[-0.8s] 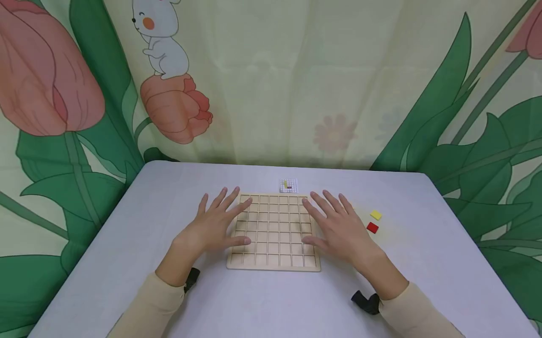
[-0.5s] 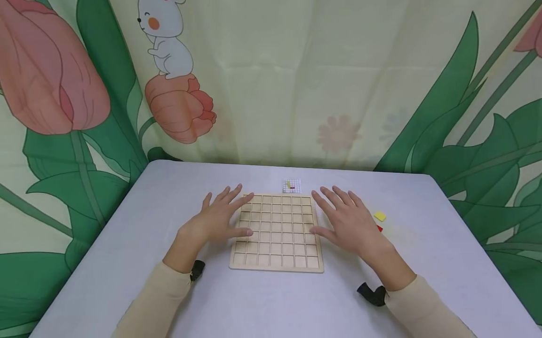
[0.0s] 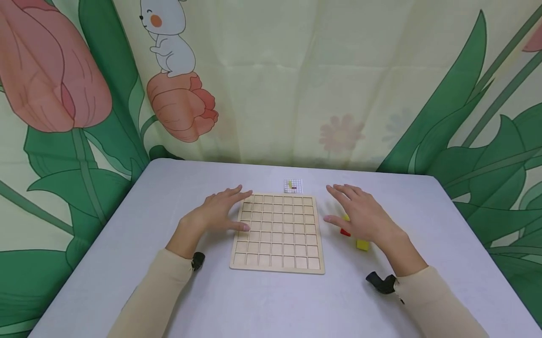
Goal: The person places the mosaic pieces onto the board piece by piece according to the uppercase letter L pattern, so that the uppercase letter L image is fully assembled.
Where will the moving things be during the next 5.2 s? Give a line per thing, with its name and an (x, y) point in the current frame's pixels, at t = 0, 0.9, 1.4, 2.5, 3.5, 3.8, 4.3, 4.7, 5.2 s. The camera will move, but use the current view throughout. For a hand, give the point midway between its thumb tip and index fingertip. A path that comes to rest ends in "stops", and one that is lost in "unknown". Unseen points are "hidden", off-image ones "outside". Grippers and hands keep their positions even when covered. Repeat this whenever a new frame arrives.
yellow square mosaic tile: hidden (354, 209) (354, 209) (351, 196) (335, 188) (327, 188) (308, 189) (293, 190) (278, 196)
right hand: (330, 204) (355, 205) (355, 211) (351, 199) (335, 192) (327, 192) (310, 193) (296, 193) (278, 200)

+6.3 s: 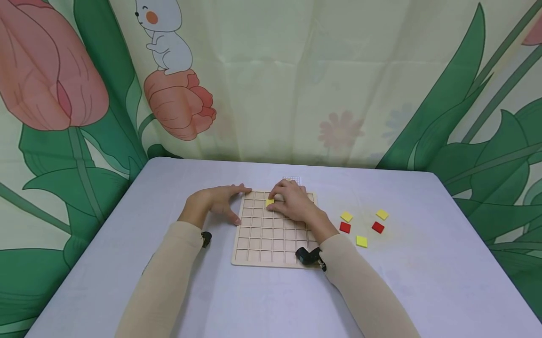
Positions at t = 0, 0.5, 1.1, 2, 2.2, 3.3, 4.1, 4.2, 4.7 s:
yellow square mosaic tile: (362, 241) (362, 241) (362, 241) (362, 241) (362, 241) (362, 241) (362, 240) (361, 232) (355, 222)
right hand: (270, 204) (270, 202) (293, 195) (336, 213) (344, 218) (358, 236) (363, 243) (363, 237) (357, 226)

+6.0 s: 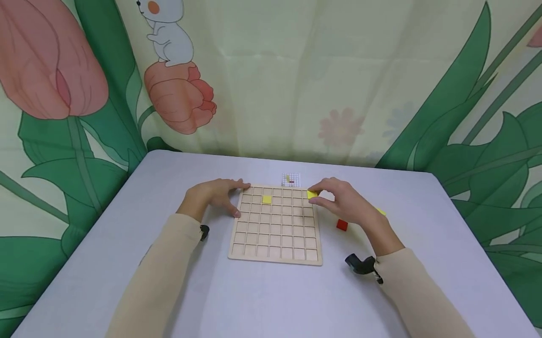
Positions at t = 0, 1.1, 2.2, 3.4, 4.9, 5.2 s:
yellow square mosaic tile: (312, 194) (279, 194) (266, 207) stops
right hand: (314, 198) (280, 198) (267, 210) (277, 207) (364, 198) (379, 200)

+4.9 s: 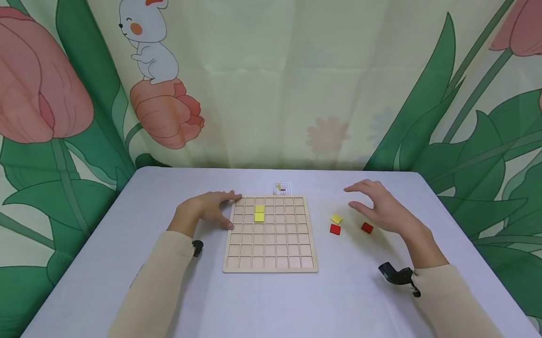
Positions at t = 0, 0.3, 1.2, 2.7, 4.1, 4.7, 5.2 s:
yellow square mosaic tile: (370, 215) (370, 215) (370, 215) (368, 218) (340, 199) (315, 197) (298, 200)
right hand: (352, 200) (366, 201) (377, 214) (372, 220) (342, 201) (318, 199) (301, 201)

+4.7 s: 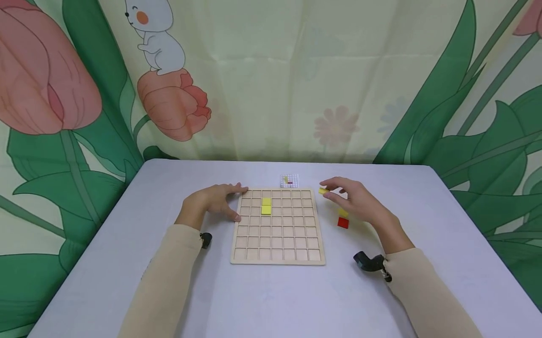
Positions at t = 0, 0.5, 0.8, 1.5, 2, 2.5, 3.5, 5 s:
yellow square mosaic tile: (324, 191) (306, 194) (293, 197) (269, 211) (265, 219) stops
right hand: (326, 193) (309, 195) (294, 198) (271, 213) (266, 218) (265, 218) (291, 205) (346, 207)

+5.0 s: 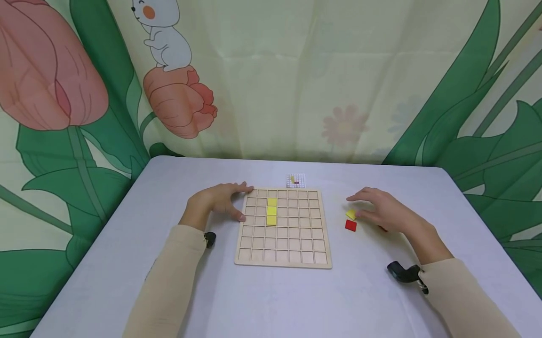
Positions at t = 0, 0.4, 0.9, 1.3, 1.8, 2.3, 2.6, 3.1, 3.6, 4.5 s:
yellow square mosaic tile: (351, 215) (351, 215) (352, 215) (353, 210) (340, 200) (321, 197) (310, 197) (290, 206) (275, 217) (270, 230)
right hand: (355, 209) (356, 213) (358, 218) (359, 214) (346, 204) (326, 201) (314, 202) (296, 210) (279, 220) (274, 232)

